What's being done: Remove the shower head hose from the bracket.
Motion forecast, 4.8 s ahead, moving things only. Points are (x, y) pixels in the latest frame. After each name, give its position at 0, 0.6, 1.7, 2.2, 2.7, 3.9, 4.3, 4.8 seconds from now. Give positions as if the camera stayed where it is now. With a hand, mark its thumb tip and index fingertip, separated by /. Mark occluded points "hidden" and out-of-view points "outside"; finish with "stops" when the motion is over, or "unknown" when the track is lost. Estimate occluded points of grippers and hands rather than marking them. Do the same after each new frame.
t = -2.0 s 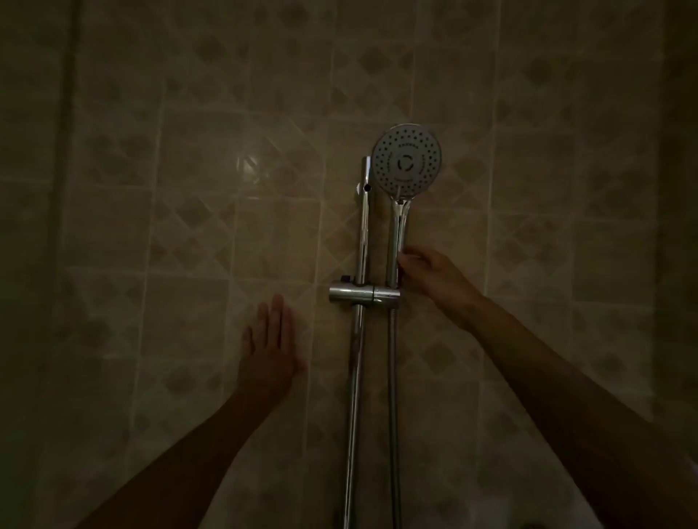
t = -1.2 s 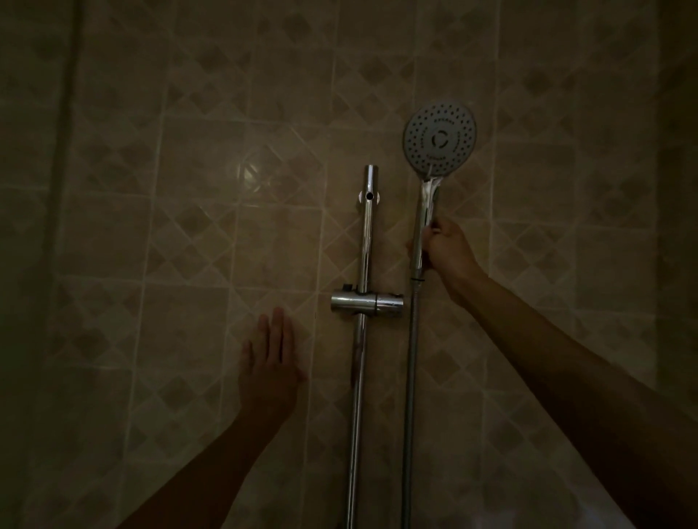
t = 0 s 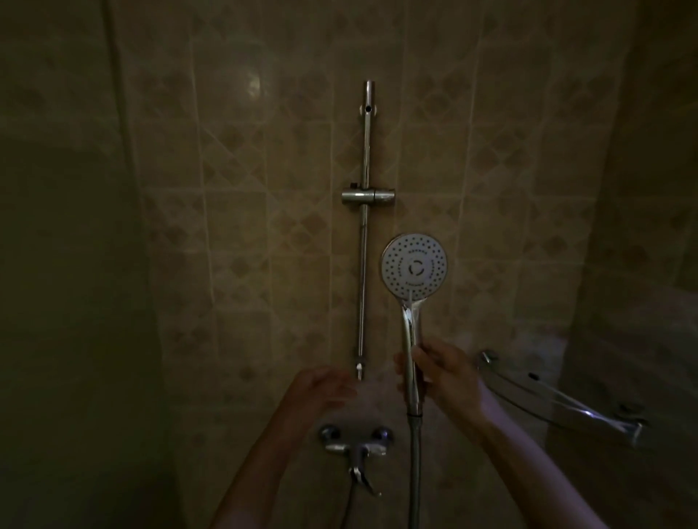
chrome handheld shower head: (411, 305) (406, 456) (432, 495) (438, 495) (429, 489) (436, 477) (445, 480) (447, 481)
flexible metal shower hose: (414, 480) outside outside outside outside outside outside outside
left hand: (340, 381)/(353, 382) outside outside outside outside outside outside outside
right hand: (412, 349)/(401, 360) (399, 515)/(389, 509) outside outside/(422, 525) outside/(408, 520) outside/(420, 504) outside/(424, 510) outside/(426, 518)

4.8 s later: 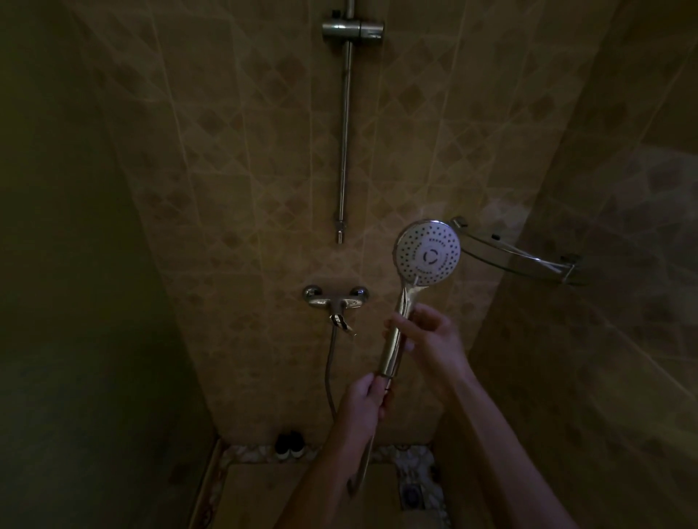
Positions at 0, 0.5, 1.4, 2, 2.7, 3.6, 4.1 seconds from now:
chrome handheld shower head: (413, 287) (425, 292) (419, 287) (426, 284) (428, 288) (433, 286) (423, 283)
flexible metal shower hose: (362, 469) (360, 477) (369, 477) (367, 479) (373, 480) (372, 469) (368, 460)
left hand: (383, 377)/(400, 386) (388, 378)/(403, 388) (394, 382)/(408, 393) (392, 380)/(404, 391) (399, 383)/(415, 393) (397, 381)/(407, 388) (392, 373)/(403, 378)
right hand: (396, 319)/(394, 315) (395, 319)/(397, 308) (412, 323)/(412, 300) (414, 315)/(402, 306) (420, 317)/(410, 305) (416, 318)/(408, 306) (408, 305)/(397, 302)

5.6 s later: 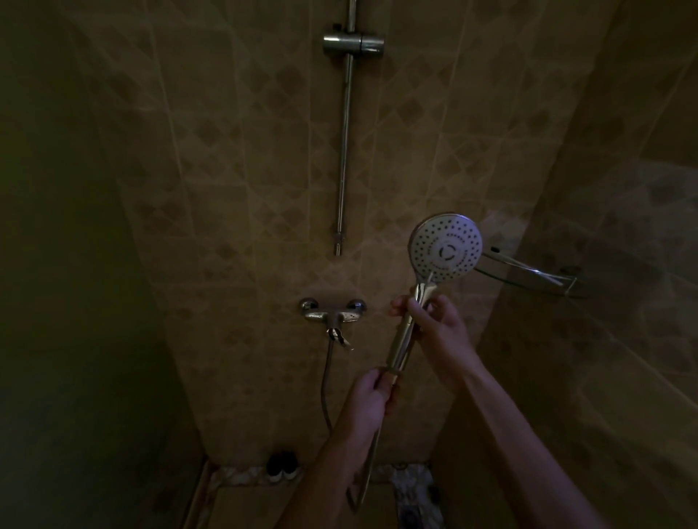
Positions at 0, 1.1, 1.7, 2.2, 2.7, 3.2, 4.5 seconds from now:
chrome handheld shower head: (426, 284) (427, 290) (433, 291) (465, 263) (464, 253) (470, 227) (477, 141)
flexible metal shower hose: (366, 478) (358, 484) (361, 500) (401, 457) (389, 431) (381, 370) (375, 196)
left hand: (389, 379)/(404, 381) (387, 382)/(400, 387) (400, 383)/(416, 388) (430, 352)/(448, 356) (415, 327)/(428, 332) (403, 267)/(412, 268) outside
right hand: (410, 302)/(407, 296) (416, 315)/(407, 298) (414, 316)/(414, 304) (446, 285)/(447, 273) (434, 263)/(433, 259) (444, 242)/(440, 233) (454, 164)/(459, 154)

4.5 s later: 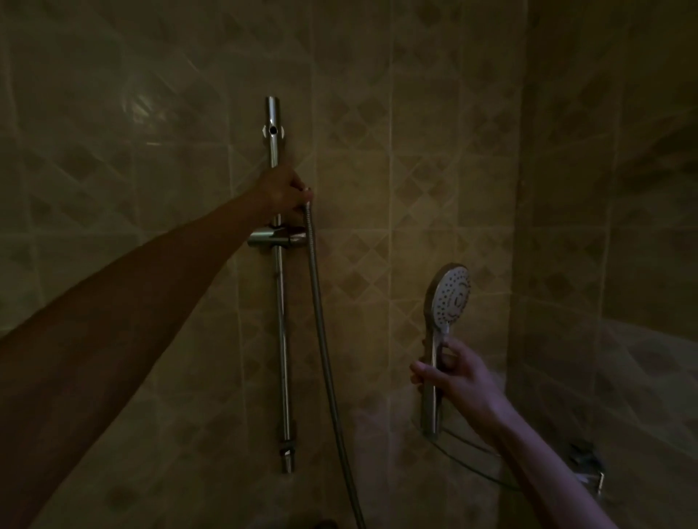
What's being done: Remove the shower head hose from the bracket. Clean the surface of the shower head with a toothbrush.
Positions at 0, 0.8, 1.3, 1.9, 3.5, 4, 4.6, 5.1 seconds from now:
chrome handheld shower head: (438, 332) (429, 321) (418, 340) (428, 424) outside outside outside outside
flexible metal shower hose: (328, 376) (327, 381) (331, 406) (338, 523) stops
toothbrush with dark bristles: (542, 462) (542, 462) (542, 462) (542, 462) (525, 449) (526, 428) outside outside
left hand: (313, 194)/(305, 196) (313, 220)/(303, 225) (316, 237)/(302, 238) (395, 472)/(398, 482) outside outside outside outside
right hand: (418, 364)/(421, 346) (408, 355)/(411, 334) (417, 352)/(403, 358) (422, 440)/(415, 427) (525, 443)/(530, 439) (531, 435)/(536, 429) outside outside

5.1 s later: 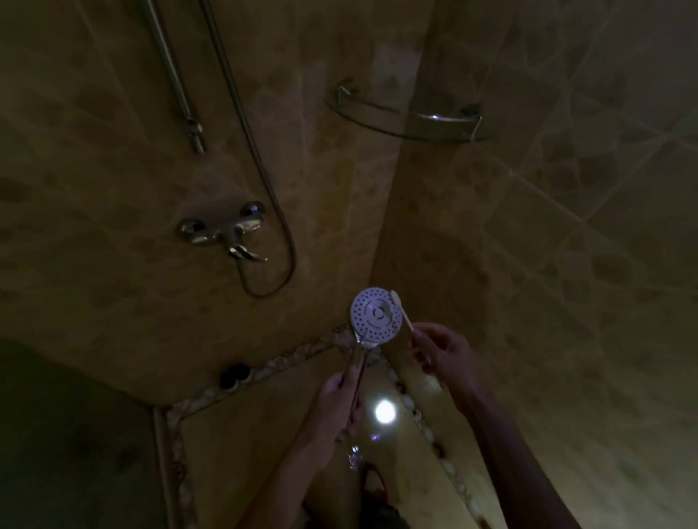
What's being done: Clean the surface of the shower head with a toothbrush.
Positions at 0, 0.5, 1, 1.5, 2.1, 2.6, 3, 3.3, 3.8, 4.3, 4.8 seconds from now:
chrome handheld shower head: (365, 346) (366, 367) (358, 364) (339, 371) (341, 374) (348, 382) (346, 388) (350, 386) (363, 382) (365, 369) (361, 360)
toothbrush with dark bristles: (410, 325) (394, 352) (398, 332) (360, 355) (378, 334) (376, 355) (373, 359) (370, 369) (385, 343) (392, 325) (375, 341)
left hand: (358, 370)/(362, 391) (360, 384)/(360, 408) (351, 384)/(351, 402) (335, 387)/(333, 416) (336, 393)/(335, 419) (342, 400)/(339, 426) (339, 404)/(338, 430) (343, 404)/(341, 434) (355, 400)/(353, 426) (358, 387)/(356, 412) (353, 377)/(353, 401)
right hand: (414, 333)/(407, 332) (399, 354)/(401, 378) (403, 332)/(408, 356) (368, 351)/(394, 373) (378, 329)/(405, 344) (378, 349)/(409, 368) (379, 352)/(403, 366) (376, 364)/(403, 379) (385, 335)/(408, 342) (392, 319)/(414, 332) (377, 331)/(400, 340)

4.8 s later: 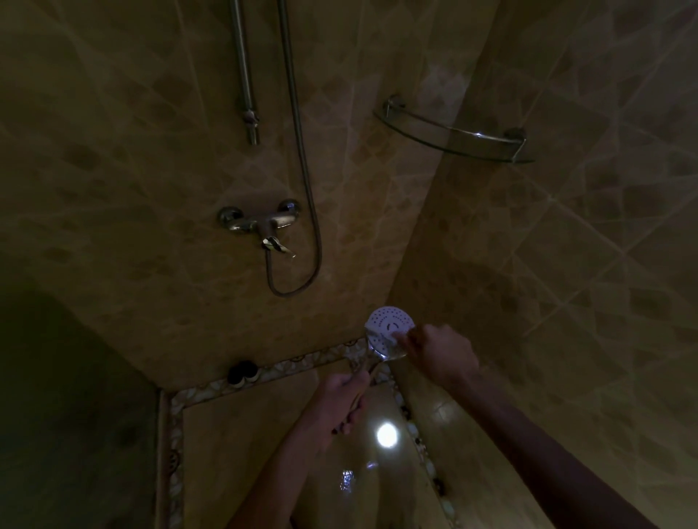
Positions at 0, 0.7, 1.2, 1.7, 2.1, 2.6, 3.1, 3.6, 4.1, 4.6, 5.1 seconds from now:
chrome handheld shower head: (378, 357) (367, 349) (358, 342) (350, 340) (348, 343) (346, 344) (354, 340) (355, 341) (346, 344) (346, 341) (350, 346)
toothbrush with dark bristles: (395, 339) (402, 311) (387, 320) (371, 338) (366, 333) (361, 325) (383, 300) (389, 299) (378, 309) (367, 324) (365, 330)
left hand: (369, 373)/(366, 396) (358, 367)/(357, 389) (350, 359)/(350, 379) (344, 353)/(344, 380) (341, 359)/(341, 383) (340, 359)/(338, 385) (345, 359)/(342, 384) (346, 358)/(342, 388) (337, 360)/(335, 388) (337, 357)/(338, 379) (340, 363)/(340, 383)
right hand: (398, 331)/(419, 345) (404, 306)/(423, 323) (390, 313)/(411, 330) (377, 333)/(395, 348) (372, 328)/(391, 341) (368, 320)/(387, 330) (388, 295)/(406, 310) (394, 297)/(410, 309) (386, 309)/(399, 319) (377, 322)/(389, 331) (371, 324)/(389, 332)

